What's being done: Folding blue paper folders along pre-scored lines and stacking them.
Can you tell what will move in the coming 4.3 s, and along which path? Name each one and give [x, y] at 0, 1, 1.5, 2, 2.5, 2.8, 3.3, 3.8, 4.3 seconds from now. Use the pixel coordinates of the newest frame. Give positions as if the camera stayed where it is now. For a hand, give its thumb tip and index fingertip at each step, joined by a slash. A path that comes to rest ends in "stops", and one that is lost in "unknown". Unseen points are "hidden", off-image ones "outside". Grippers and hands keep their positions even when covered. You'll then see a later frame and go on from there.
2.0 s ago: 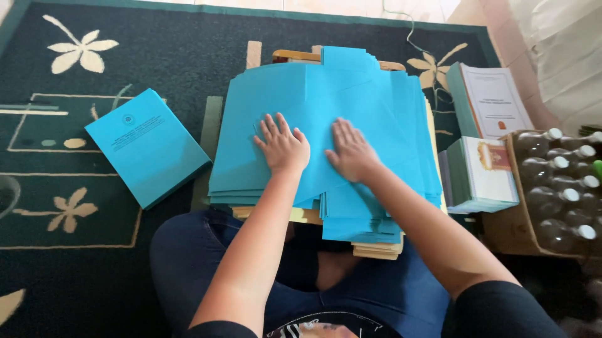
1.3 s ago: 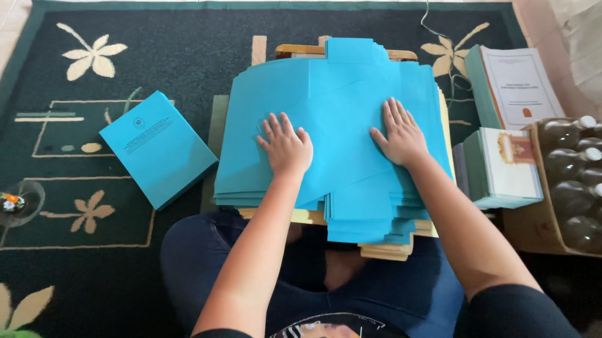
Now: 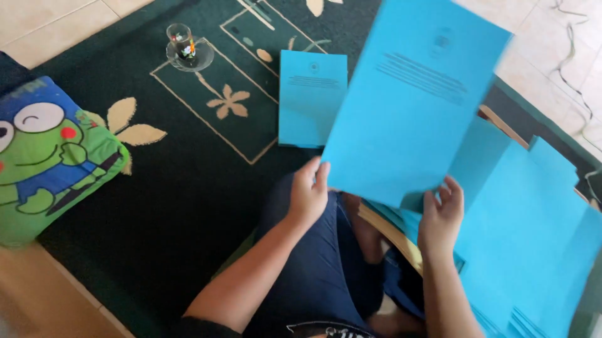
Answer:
blue paper folder: [414, 103] [343, 96] [339, 98] [341, 100] [340, 100] [327, 92] stops
blue paper folder: [513, 216] [513, 216] [513, 216] [513, 216] [513, 216] [513, 216] [516, 186] [518, 195] [510, 189]
left hand: [331, 165]/[331, 160] [315, 144]/[306, 129] [315, 145]/[309, 135] [316, 145]/[310, 137] [315, 145]/[309, 137] [299, 133]/[296, 124] [474, 220]/[485, 217] [476, 263]/[490, 234] [461, 254]/[483, 226]
right hand: [428, 199]/[447, 178] [371, 145]/[374, 125] [354, 150]/[365, 124] [358, 150]/[369, 126] [358, 154]/[369, 130] [356, 172]/[363, 136] [486, 285]/[512, 256] [492, 293]/[515, 262] [505, 275]/[517, 258]

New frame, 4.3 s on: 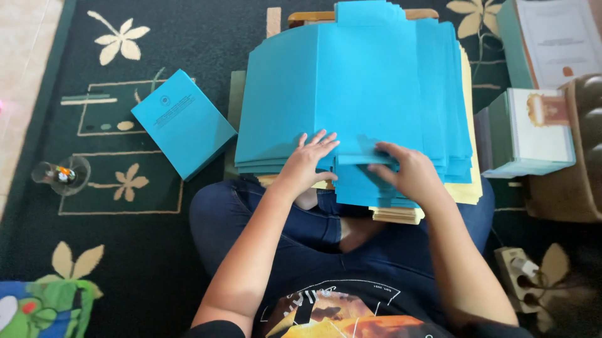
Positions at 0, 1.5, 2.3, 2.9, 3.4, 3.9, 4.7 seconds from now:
blue paper folder: [334, 94] [334, 106] [332, 105] [325, 97] [307, 102] stops
left hand: [340, 180]/[341, 142] [338, 148]/[343, 128] [362, 177]/[362, 149] [339, 163]/[342, 159] [343, 167]/[360, 155] [343, 177]/[362, 171] [357, 168]/[369, 152]
right hand: [374, 171]/[377, 147] [354, 158]/[369, 136] [383, 166]/[401, 144] [414, 152]/[420, 133] [367, 169]/[368, 143] [368, 168]/[373, 148] [364, 109]/[379, 89]

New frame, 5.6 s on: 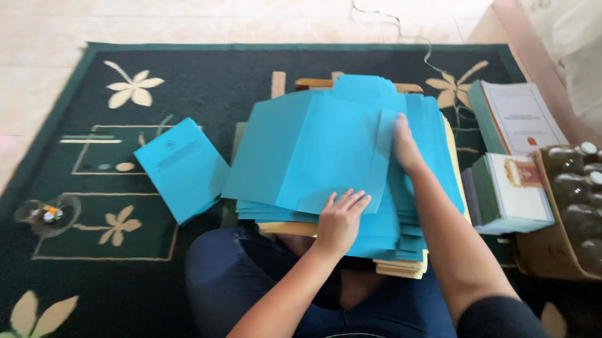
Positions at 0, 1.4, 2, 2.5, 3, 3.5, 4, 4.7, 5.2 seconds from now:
blue paper folder: [312, 152] [350, 161] [348, 162] [351, 162] [347, 163] [347, 145] [203, 122] [193, 148] [193, 151]
left hand: [357, 209]/[371, 198] [332, 155]/[318, 137] [328, 156]/[311, 137] [326, 154]/[308, 137] [324, 225]/[329, 182] [296, 212]/[295, 203] [164, 214]/[154, 202] [203, 203]/[173, 196] [207, 202]/[184, 196]
right hand: [402, 136]/[399, 120] [394, 151]/[399, 131] [365, 123]/[378, 102] [397, 162]/[412, 141] [395, 163]/[415, 145] [387, 212]/[424, 188] [267, 163]/[278, 144] [247, 148]/[250, 135] [243, 155]/[246, 140]

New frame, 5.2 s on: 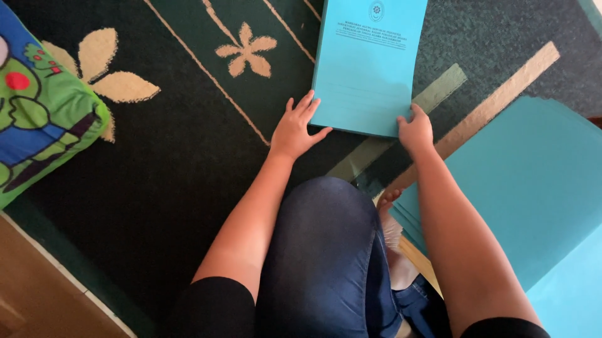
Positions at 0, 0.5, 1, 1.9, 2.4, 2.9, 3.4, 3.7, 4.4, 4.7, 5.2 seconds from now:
blue paper folder: [367, 61] [367, 61] [362, 57] [392, 72] stops
blue paper folder: [541, 225] [541, 225] [541, 225] [512, 218] [537, 233] [538, 229] [548, 214] [536, 219] [529, 233] [535, 234] [524, 251]
stack of unfolded blue and yellow folder sheets: [536, 239] [536, 239] [536, 239] [536, 239] [536, 239] [536, 239] [536, 239] [522, 247] [504, 250] [497, 242] [482, 249]
left hand: [331, 129]/[319, 99] [330, 129]/[319, 101] [332, 129]/[319, 104] [312, 188]/[332, 193] [528, 306]/[532, 291] [485, 334]/[526, 285] [445, 236]/[417, 253] [423, 219]/[417, 222] [449, 204]/[413, 174] [431, 217]/[416, 201] [415, 266]/[402, 255]
right hand: [398, 119]/[414, 107] [379, 136]/[406, 101] [372, 140]/[394, 105] [471, 328]/[514, 291] outside/[541, 310] outside/[540, 307] outside/[545, 296] outside/[531, 295] outside/[529, 310] outside/[532, 314] outside

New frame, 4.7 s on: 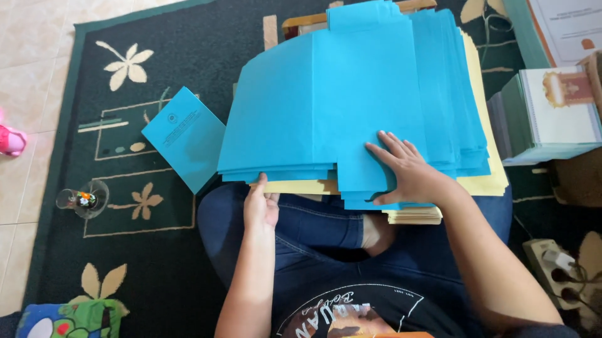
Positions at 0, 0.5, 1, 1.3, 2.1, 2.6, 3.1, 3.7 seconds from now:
blue paper folder: [329, 99] [324, 120] [320, 116] [317, 123] [317, 117] [317, 120] [316, 119] [316, 124]
stack of unfolded blue and yellow folder sheets: [357, 113] [353, 128] [347, 126] stops
left hand: [261, 173]/[258, 171] [272, 209]/[271, 208] [332, 189]/[342, 174] [334, 161]/[343, 152] [340, 167]/[341, 140] [339, 167]/[345, 154] [340, 170]/[345, 155] [354, 180]/[354, 167]
right hand: [373, 210]/[367, 145] [392, 205]/[379, 160] [387, 166]/[393, 140] [391, 169]/[390, 141] [399, 170]/[402, 148] [340, 191]/[341, 163] [333, 189]/[351, 153] [374, 188]/[388, 157]

